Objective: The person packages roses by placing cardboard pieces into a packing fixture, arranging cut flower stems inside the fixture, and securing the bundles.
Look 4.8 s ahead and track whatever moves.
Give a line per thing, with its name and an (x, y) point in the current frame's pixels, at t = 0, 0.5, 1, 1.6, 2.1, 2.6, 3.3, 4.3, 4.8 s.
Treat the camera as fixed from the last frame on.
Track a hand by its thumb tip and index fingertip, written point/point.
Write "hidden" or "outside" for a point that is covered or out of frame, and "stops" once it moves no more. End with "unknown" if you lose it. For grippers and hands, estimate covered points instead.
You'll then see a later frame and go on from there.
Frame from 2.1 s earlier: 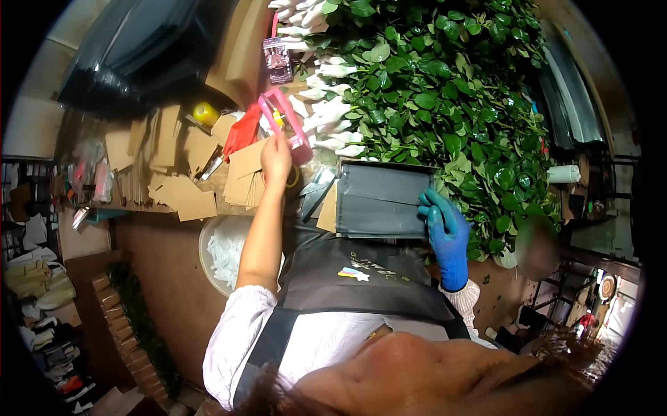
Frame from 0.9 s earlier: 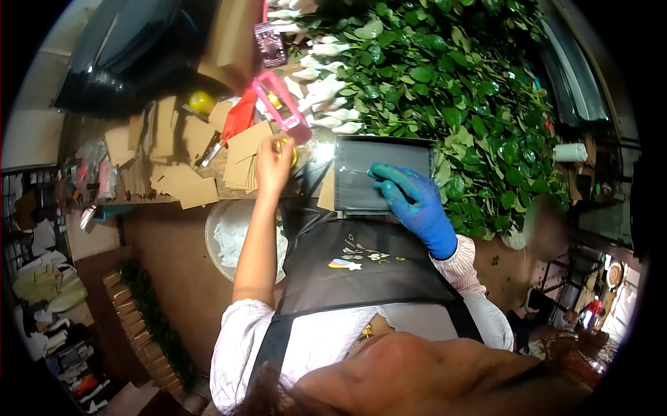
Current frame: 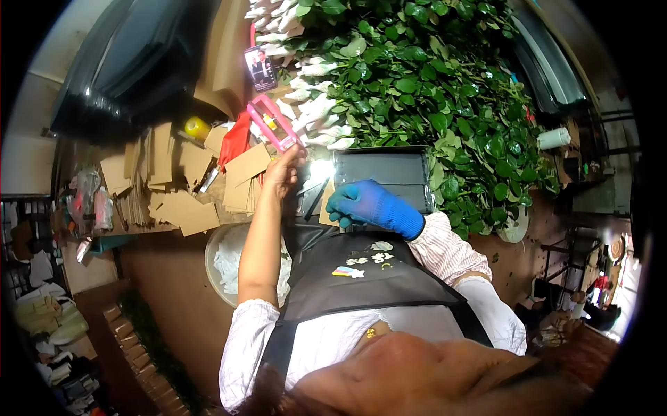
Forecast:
rose bouquet wrapped in black paper: (384, 177) (384, 177) (384, 177) (384, 177) (384, 177) (396, 175) (486, 251) (437, 297) (405, 310)
left hand: (294, 147)/(302, 154) (305, 162)/(312, 168) (417, 149)/(425, 141) (426, 139)/(431, 119) (313, 206)/(321, 224) (311, 210)/(318, 208) (453, 292)/(485, 243) (413, 209)/(405, 192) (409, 205)/(395, 183)
right hand: (333, 203)/(331, 211) (345, 202)/(343, 201) (452, 224)/(432, 234) (419, 214)/(416, 216) (402, 248)/(390, 233) (338, 222)/(354, 214) (443, 274)/(428, 271) (444, 318)/(437, 313) (404, 329)/(393, 331)

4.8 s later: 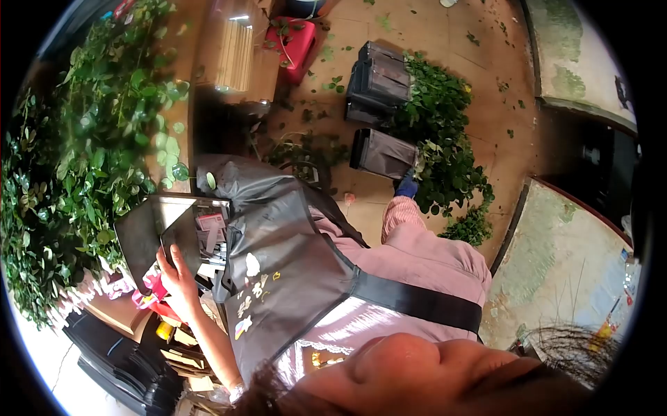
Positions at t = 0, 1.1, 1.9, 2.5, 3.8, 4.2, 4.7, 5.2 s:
black corrugated wrapping sheet: hidden hidden (131, 401) (101, 396) (164, 275) (174, 257) (154, 222) (146, 235)
brown cardboard piece: (182, 313) (182, 313) (182, 313) (182, 313) (182, 313) (182, 313) (182, 313) (174, 339)
left hand: (173, 247)/(161, 246) (142, 348)/(137, 352) outside (122, 399)/outside (188, 253)/(160, 249) (194, 250)/(162, 243) (188, 237)/(164, 235) (186, 249)/(161, 243)
right hand: (409, 168)/(408, 179) (159, 312)/(151, 315) (180, 294)/(169, 286) (126, 375)/(94, 378) (128, 296)/(119, 297) (142, 263)/(130, 263) (187, 337)/(182, 335) (171, 334)/(166, 339)

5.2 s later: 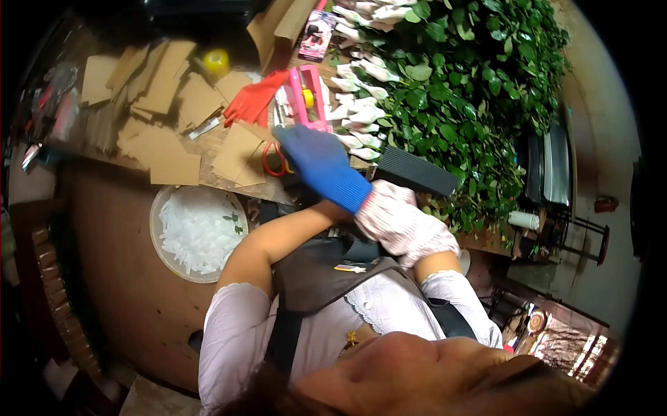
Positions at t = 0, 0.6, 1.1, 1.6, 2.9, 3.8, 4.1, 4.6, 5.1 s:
black corrugated wrapping sheet: (401, 182) (392, 219) (393, 218) (399, 211) (399, 213) (397, 211) (398, 214) (396, 214) (401, 204)
brown cardboard piece: (261, 133) (364, 201) (377, 202) (376, 208) (376, 208) (380, 205) (380, 205) (378, 207) (388, 198)
leafy rose stem: hidden hidden hidden (451, 100) (507, 130) hidden hidden hidden hidden
leafy rose stem: hidden hidden hidden hidden hidden hidden (454, 129) (473, 162) (408, 228)
left hand: (368, 211)/(386, 191) (344, 208)/(355, 188) (364, 223)/(380, 209) (362, 225)/(382, 211) (359, 227)/(381, 213) (361, 224)/(382, 210) (359, 224)/(381, 211) (361, 225)/(377, 207) (363, 230)/(372, 216)
right hand: (290, 151)/(280, 131) (372, 206)/(376, 214) (450, 189)/(442, 175) (464, 130)/(462, 128) (532, 153)/(531, 147) (480, 145)/(478, 138) (474, 149)/(477, 137) (492, 203)/(500, 190) (429, 240)/(427, 232)

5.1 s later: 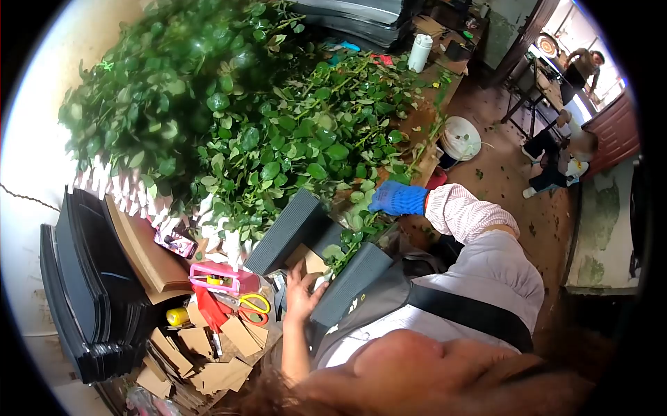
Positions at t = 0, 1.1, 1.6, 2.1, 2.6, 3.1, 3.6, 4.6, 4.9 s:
leafy rose stem: (356, 231) (354, 245) (354, 245) hidden hidden hidden hidden hidden hidden
leafy rose stem: hidden (259, 155) (268, 196) (349, 233) (349, 235) (349, 235) (349, 235) (349, 235) hidden
leafy rose stem: hidden hidden hidden hidden hidden hidden (258, 149) (249, 145) (324, 199)
left hand: (328, 287)/(319, 273) (327, 283)/(310, 262) (325, 285)/(316, 273) (326, 284)/(300, 262) (327, 284)/(316, 271) (322, 280)/(314, 270) (318, 274)/(314, 270) (318, 275)/(315, 274) (319, 277)/(312, 268)
right hand: (382, 209)/(373, 208) (290, 129)/(283, 115) (351, 130)/(324, 131) (385, 200)/(376, 202) (379, 205)/(363, 202) (357, 187)/(338, 177) (283, 132)/(277, 124) (289, 81)/(271, 79) (384, 135)/(370, 125)

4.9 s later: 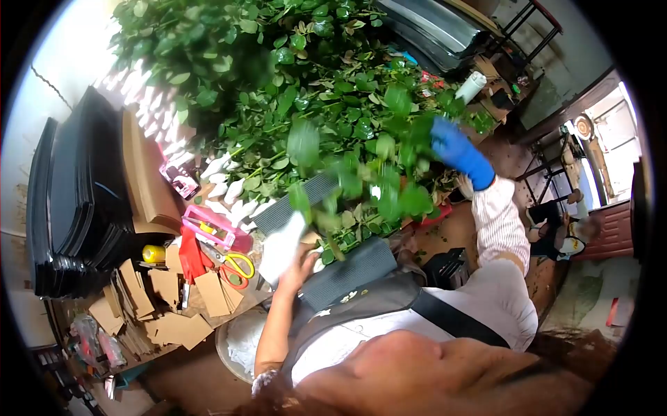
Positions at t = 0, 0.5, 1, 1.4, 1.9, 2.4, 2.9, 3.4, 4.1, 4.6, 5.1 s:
leafy rose stem: (354, 182) (354, 225) (354, 225) (354, 225) hidden hidden hidden hidden hidden hidden hidden
leafy rose stem: hidden hidden (263, 93) (302, 119) (340, 213) (343, 225) hidden hidden hidden hidden hidden
leafy rose stem: hidden hidden hidden hidden hidden hidden hidden (280, 135) (306, 105) (321, 218) (312, 224)
white mesh bud sleeves: hidden hidden hidden hidden hidden hidden hidden hidden hidden (294, 234) (299, 247)
left hand: (318, 257)/(313, 246) (315, 254)/(307, 238) (313, 250)/(307, 237) (309, 248)/(304, 240) (311, 247)/(287, 232) (310, 247)/(304, 232) (311, 245)/(303, 231) (306, 237)/(301, 233) (304, 237)/(297, 233) (305, 238)/(298, 234) (298, 237)/(294, 242)
right hand: (427, 145)/(419, 131) (364, 150)/(361, 143) (320, 97)/(310, 86) (371, 99)/(353, 90) (385, 188)/(375, 188) (362, 154)/(354, 146) (315, 119)/(293, 118) (312, 120)/(302, 111) (378, 101)/(362, 89) (351, 225)/(338, 209) (321, 224)/(322, 214)

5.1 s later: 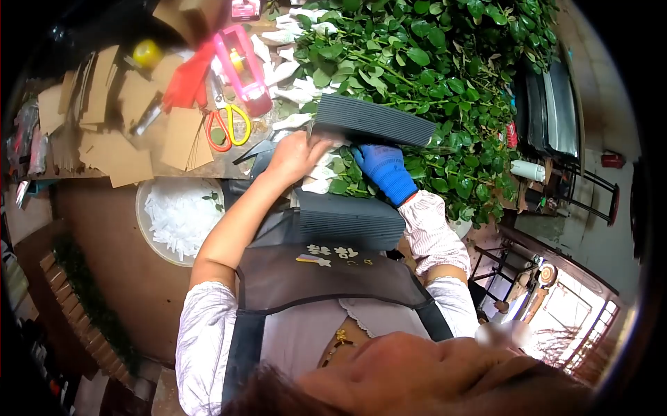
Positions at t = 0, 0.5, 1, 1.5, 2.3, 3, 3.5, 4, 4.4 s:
white mesh bud sleeves: (321, 156) (303, 150) (270, 141) (277, 156) (271, 190) (193, 207) hidden hidden hidden
left hand: (328, 147)/(319, 147) (314, 148)/(296, 145) (273, 135)/(269, 142) (276, 149)/(276, 155) (288, 178)/(278, 182) (205, 203)/(203, 207) (319, 188)/(305, 145) (315, 191)/(307, 149) (318, 177)/(311, 148)
right hand: (352, 151)/(358, 142) (347, 154)/(354, 143) (350, 162)/(356, 147) (344, 167)/(358, 151) (345, 185)/(347, 171) (333, 189)/(345, 186) (330, 189)/(341, 184) (326, 181)/(329, 171) (335, 166)/(341, 157)

